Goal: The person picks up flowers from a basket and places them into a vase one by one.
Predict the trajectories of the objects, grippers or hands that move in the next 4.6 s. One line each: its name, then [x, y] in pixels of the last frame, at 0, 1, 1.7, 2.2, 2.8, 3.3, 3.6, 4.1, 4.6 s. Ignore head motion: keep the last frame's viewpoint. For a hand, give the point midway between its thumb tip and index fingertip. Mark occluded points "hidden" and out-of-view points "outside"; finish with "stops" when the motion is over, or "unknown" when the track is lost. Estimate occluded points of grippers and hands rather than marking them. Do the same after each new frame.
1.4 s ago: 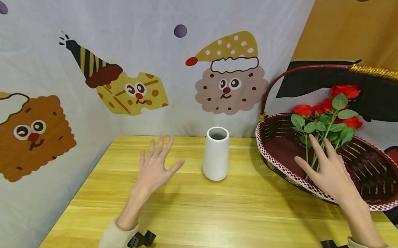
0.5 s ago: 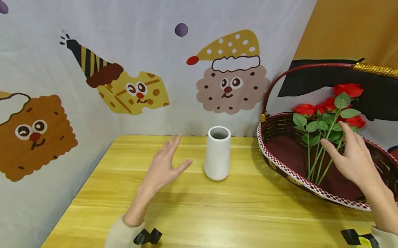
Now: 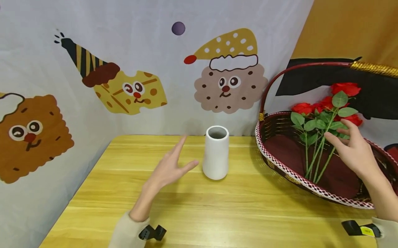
red rose with leafy stem: [330, 124] [330, 124] [330, 124] [330, 124] [331, 123] [332, 121] [332, 120] [336, 117] [341, 114]
left hand: [192, 147] [205, 150] [213, 152] [216, 150] stops
right hand: [338, 125] [340, 120] [340, 124] [336, 127] [327, 129] [329, 128] [328, 126] [332, 121] [341, 115]

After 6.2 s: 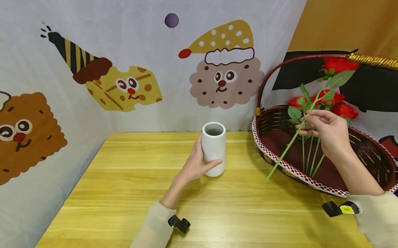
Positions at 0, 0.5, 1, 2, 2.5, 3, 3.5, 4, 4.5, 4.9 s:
red rose with leafy stem: [312, 108] [303, 112] [296, 111] [282, 105] [274, 93] [262, 73] [255, 57] [244, 43] [240, 36] [223, 45]
right hand: [307, 114] [297, 120] [291, 121] [276, 119] [270, 108] [260, 90] [254, 76] [243, 58] [238, 48] [223, 62]

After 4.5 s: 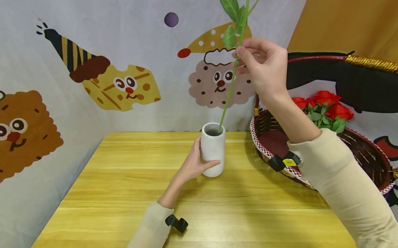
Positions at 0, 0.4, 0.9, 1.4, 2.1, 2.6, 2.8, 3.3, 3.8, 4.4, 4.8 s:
red rose with leafy stem: [241, 36] [223, 45] [211, 62] [205, 78] [203, 95] [203, 105] [203, 107] [202, 111] [201, 113] [196, 114] [197, 113]
right hand: [238, 48] [224, 62] [213, 77] [211, 93] [209, 109] [210, 118] [210, 120] [209, 125] [208, 127] [205, 129] [206, 130]

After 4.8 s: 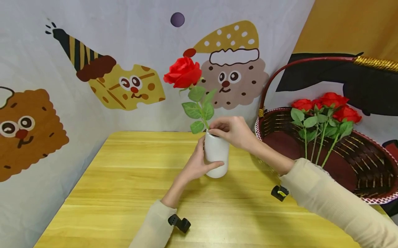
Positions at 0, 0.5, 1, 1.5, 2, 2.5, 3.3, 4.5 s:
right hand: [211, 130] [214, 127] [219, 127] [229, 128] [238, 132] [254, 131] [294, 114] [340, 113]

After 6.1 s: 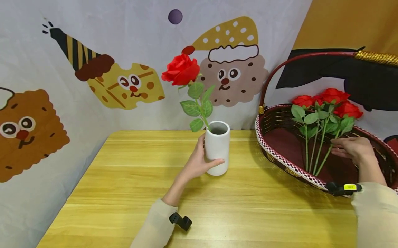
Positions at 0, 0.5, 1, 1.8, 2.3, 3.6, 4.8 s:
red rose with shorter stem: [337, 135] [341, 133] [344, 132] [352, 119] [343, 115] [299, 116] [279, 69]

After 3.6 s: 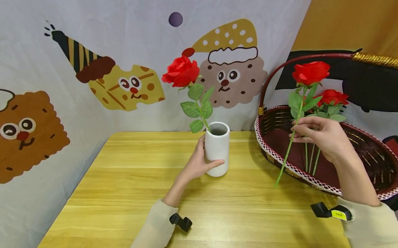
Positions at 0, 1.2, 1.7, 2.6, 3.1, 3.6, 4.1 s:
red rose with shorter stem: [298, 116] [278, 70] [272, 56] [239, 69] [223, 86] [219, 100] [216, 107]
right hand: [296, 127] [276, 86] [266, 72] [236, 81] [225, 97] [221, 109] [218, 116]

